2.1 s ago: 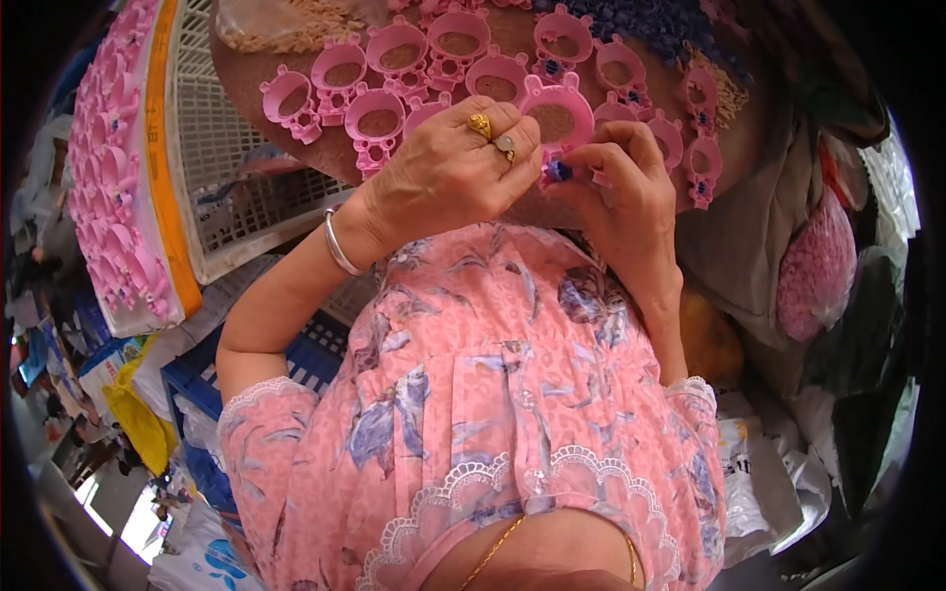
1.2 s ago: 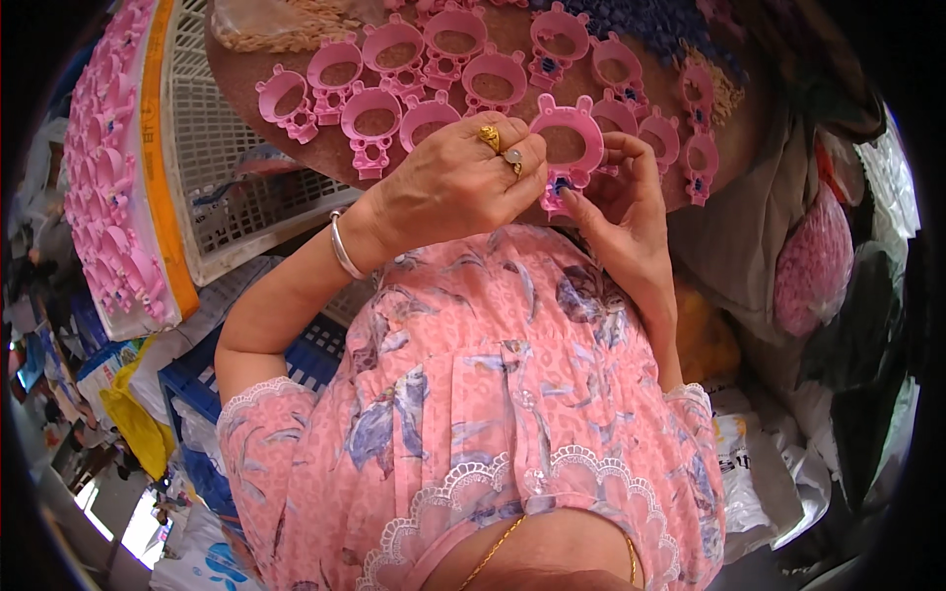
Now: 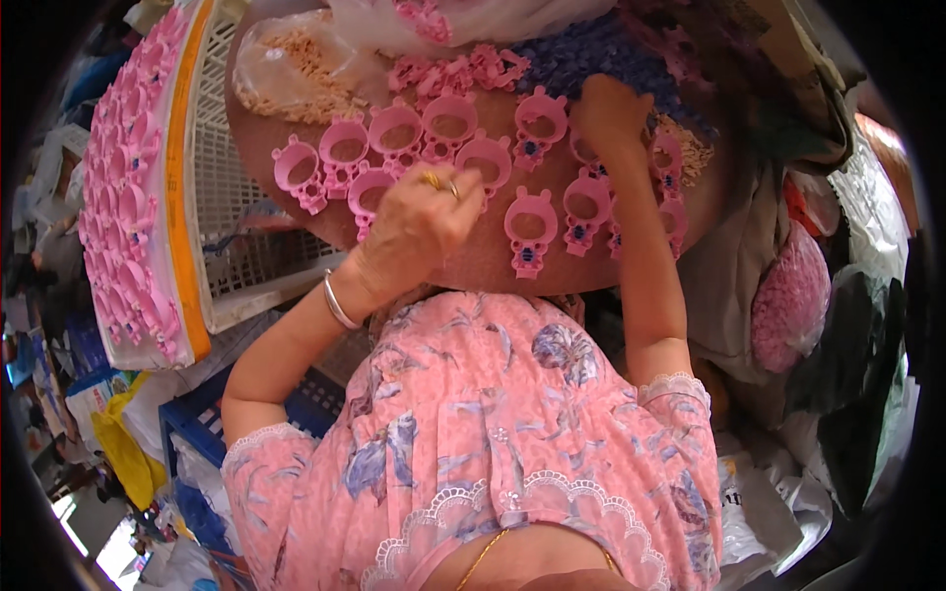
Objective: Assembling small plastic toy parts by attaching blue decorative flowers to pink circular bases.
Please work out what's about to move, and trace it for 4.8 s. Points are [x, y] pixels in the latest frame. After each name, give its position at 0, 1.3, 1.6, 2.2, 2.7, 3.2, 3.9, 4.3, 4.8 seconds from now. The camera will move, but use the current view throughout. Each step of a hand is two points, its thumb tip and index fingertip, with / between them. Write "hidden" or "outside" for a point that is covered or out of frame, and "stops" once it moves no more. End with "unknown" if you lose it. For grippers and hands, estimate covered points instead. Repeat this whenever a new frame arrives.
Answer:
pink bear-shaped ring base: [482, 165] [478, 163] [483, 158] [489, 146] [481, 140] [482, 139] [477, 166] [486, 177] [486, 177]
left hand: [457, 210]/[475, 190] [463, 206]/[470, 184] [464, 195]/[464, 172] [486, 203]/[459, 166] [481, 201]/[462, 172] [482, 205]/[455, 182] [486, 203]/[469, 186] [495, 222]/[480, 187] [421, 156]/[389, 147]
right hand: [570, 104]/[588, 102] [506, 188]/[489, 168] [508, 192]/[493, 172] [506, 189]/[477, 161] [500, 174]/[486, 158] [487, 183]/[492, 153] [595, 123]/[599, 108] [581, 88]/[573, 77] [503, 96]/[493, 79]

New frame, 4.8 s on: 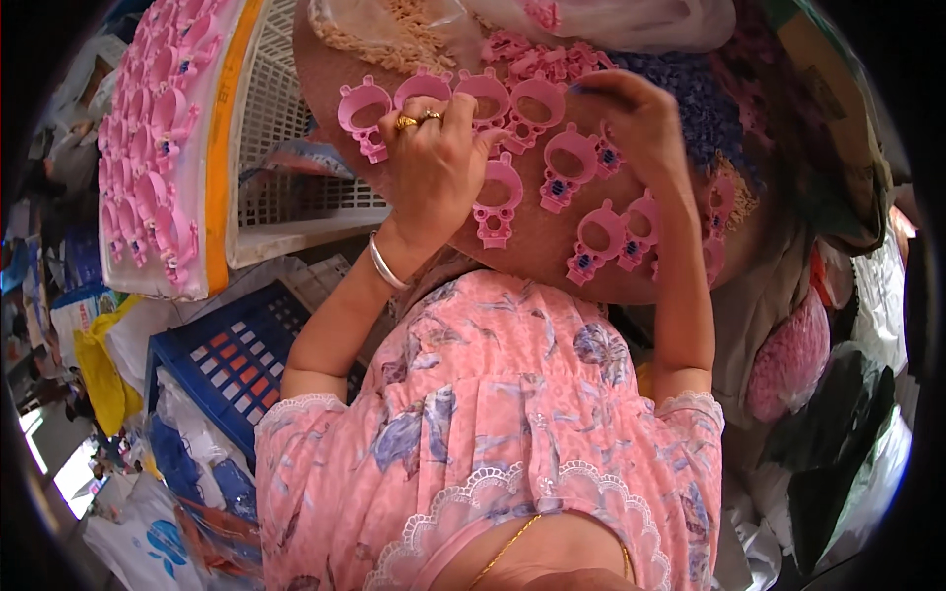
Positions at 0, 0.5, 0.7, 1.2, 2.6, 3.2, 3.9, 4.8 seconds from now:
pink bear-shaped ring base: [532, 112] [528, 113] [529, 112] [534, 108] [547, 103] [538, 110] [541, 101] [563, 89]
small blue plastic flower: [576, 87] [528, 132] [525, 133] hidden hidden [532, 130] hidden [557, 125]
left hand: [502, 134]/[473, 116] [489, 145]/[475, 134] [504, 153]/[492, 138] [498, 133]/[507, 117] [519, 129]/[512, 128] [499, 112]/[502, 108] [508, 130]/[514, 109] [540, 94]/[557, 95]
right hand: [591, 99]/[586, 79] [552, 124]/[539, 108] [549, 123]/[536, 111] [561, 136]/[532, 108] [562, 140]/[547, 116] [570, 129]/[563, 111] [542, 126]/[541, 106] [576, 136]/[558, 102]

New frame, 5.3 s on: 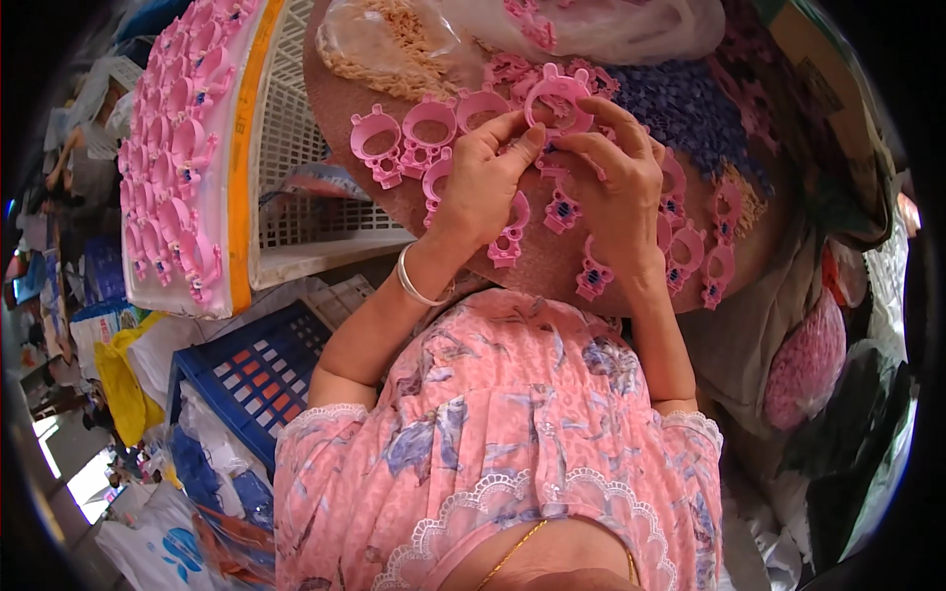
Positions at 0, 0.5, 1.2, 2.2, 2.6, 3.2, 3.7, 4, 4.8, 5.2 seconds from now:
pink bear-shaped ring base: [508, 226] [508, 226] [508, 226] [503, 214] [498, 210] [501, 193] [517, 195] [532, 198] stops
small blue plastic flower: hidden hidden hidden [504, 233] [498, 235] [503, 222] [512, 225] stops
left hand: [539, 125]/[553, 117] [543, 118]/[557, 112] [539, 119]/[528, 117] [509, 264]/[488, 237] [505, 262]/[488, 242] [515, 254]/[495, 246] [520, 261]/[502, 253] [528, 260]/[506, 254] [527, 261]/[501, 236] [528, 258]/[508, 241]
right hand: [566, 161]/[559, 133] [574, 140]/[595, 89] [659, 138]/[667, 131] [530, 246]/[520, 233] [532, 244]/[511, 234] [523, 239]/[507, 216] [536, 240]/[524, 228] [534, 242]/[537, 225] [536, 228]/[532, 189] [537, 231]/[527, 220]

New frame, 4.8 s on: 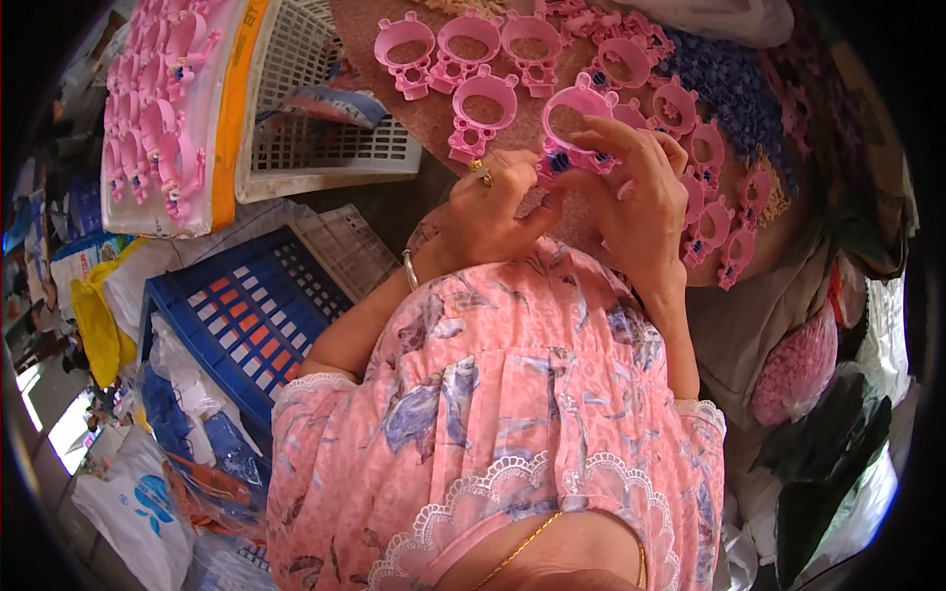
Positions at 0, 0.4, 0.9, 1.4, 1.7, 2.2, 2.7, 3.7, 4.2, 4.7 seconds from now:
pink bear-shaped ring base: [575, 127] [578, 128] [576, 121] [576, 122] [574, 128] [581, 142] [553, 148] stops
left hand: [557, 201]/[538, 168] [559, 198]/[545, 174] [559, 195]/[542, 184] [558, 195]/[538, 187] [554, 200]/[531, 195] [554, 214]/[530, 206] [534, 196]/[523, 171] [495, 160]/[459, 137] [481, 160]/[452, 134] [496, 156]/[463, 144]
right hand: [576, 167]/[582, 123] [576, 169]/[570, 155] [568, 157]/[582, 160] [558, 170]/[576, 145] [565, 175]/[593, 137] [560, 176]/[605, 127] [744, 158]/[751, 144] [758, 119]/[758, 105] [720, 109]/[729, 94] [685, 93]/[692, 82]

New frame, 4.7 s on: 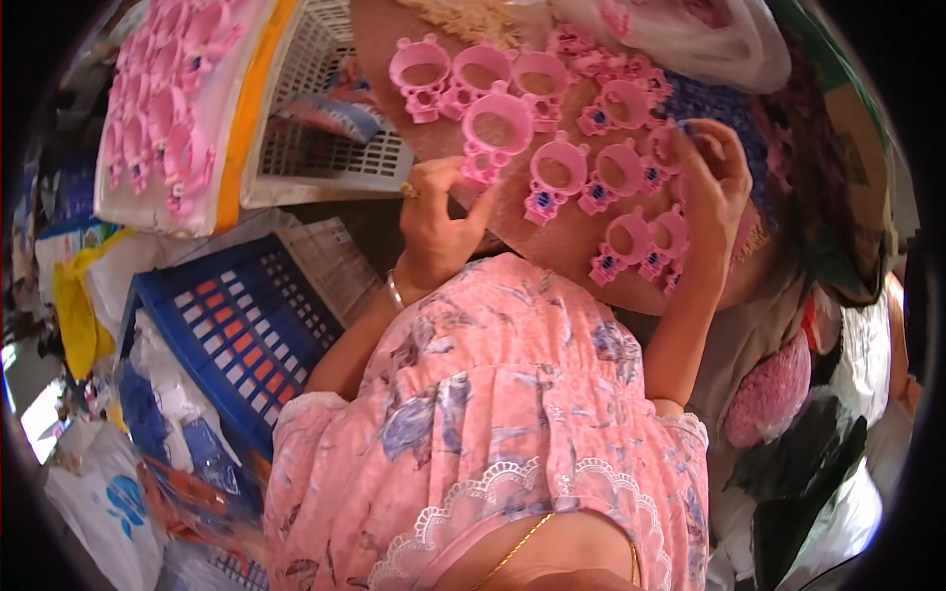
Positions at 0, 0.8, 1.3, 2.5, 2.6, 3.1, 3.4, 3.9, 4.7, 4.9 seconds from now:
pink bear-shaped ring base: [494, 133] [533, 151] [510, 145] [498, 156] stops
pink bear-shaped ring base: [420, 75] [420, 75] [420, 75] [420, 75] [416, 79] [417, 85] [454, 96] [466, 94] [486, 105] [477, 98]
small blue plastic flower: [687, 130] [516, 179] [496, 176] stops
small blue plastic flower: hidden hidden hidden [687, 118] [624, 110] [443, 107] [450, 118] [463, 136] [476, 147] [471, 141]
left hand: [494, 186]/[466, 173] [518, 209]/[491, 204] [505, 202]/[479, 192] [453, 126]/[408, 110] [448, 123]/[404, 109] [433, 142]/[393, 133] [467, 166]/[436, 156] [479, 168]/[442, 162] [487, 181]/[466, 173] [487, 181]/[461, 170]
right hand: [678, 137]/[684, 126] [522, 191]/[535, 168] [527, 185]/[558, 145] [688, 131]/[686, 114] [629, 115]/[622, 94] [461, 112]/[456, 87] [476, 134]/[460, 116] [506, 134]/[486, 107] [486, 139]/[502, 133] [484, 144]/[494, 122]

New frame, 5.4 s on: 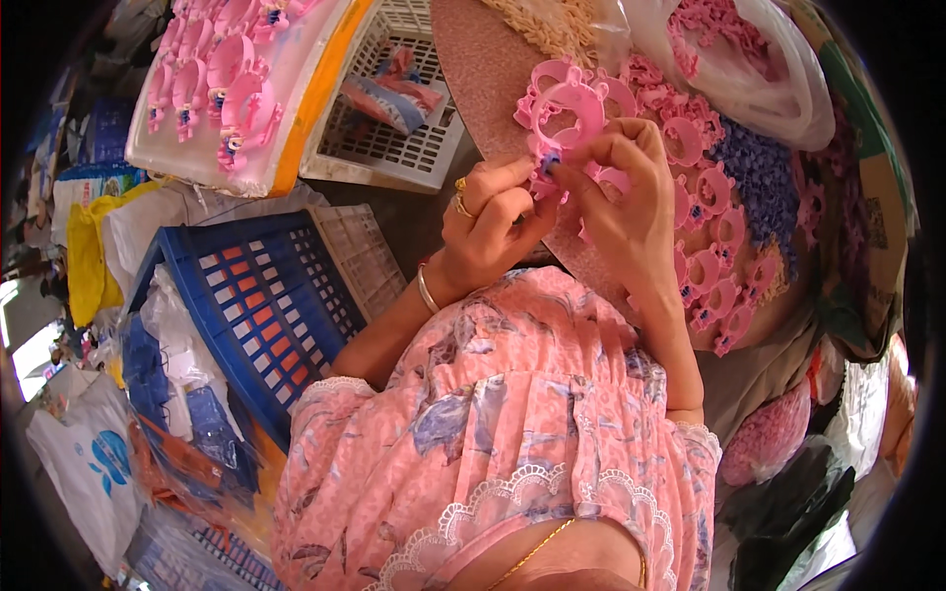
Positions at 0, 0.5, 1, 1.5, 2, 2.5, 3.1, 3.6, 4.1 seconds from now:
pink bear-shaped ring base: [565, 123] [562, 128] [456, 66] [474, 62] stops
pink bear-shaped ring base: [556, 88] [556, 88] [556, 88] [556, 88] [556, 83] [571, 92] [570, 94] [574, 99] [560, 99]
small blue plastic flower: [550, 163] [546, 165] [451, 92] [476, 84] stops
small blue plastic flower: hidden hidden hidden hidden [590, 106] [550, 122] [551, 130] stops
left hand: [552, 194]/[530, 192] [546, 205]/[526, 203] [462, 111]/[431, 106] [533, 137]/[517, 121] [534, 129]/[518, 105] [537, 147]/[526, 114] [547, 152]/[540, 119] [562, 160]/[544, 133] [551, 160]/[531, 133]
right hand: [564, 173]/[578, 150] [550, 163]/[577, 129] [743, 187]/[745, 171] [753, 181]/[758, 177] [594, 115]/[593, 90] [541, 137]/[556, 109] [575, 131]/[570, 120] [562, 137]/[585, 143] [566, 143]/[576, 130]

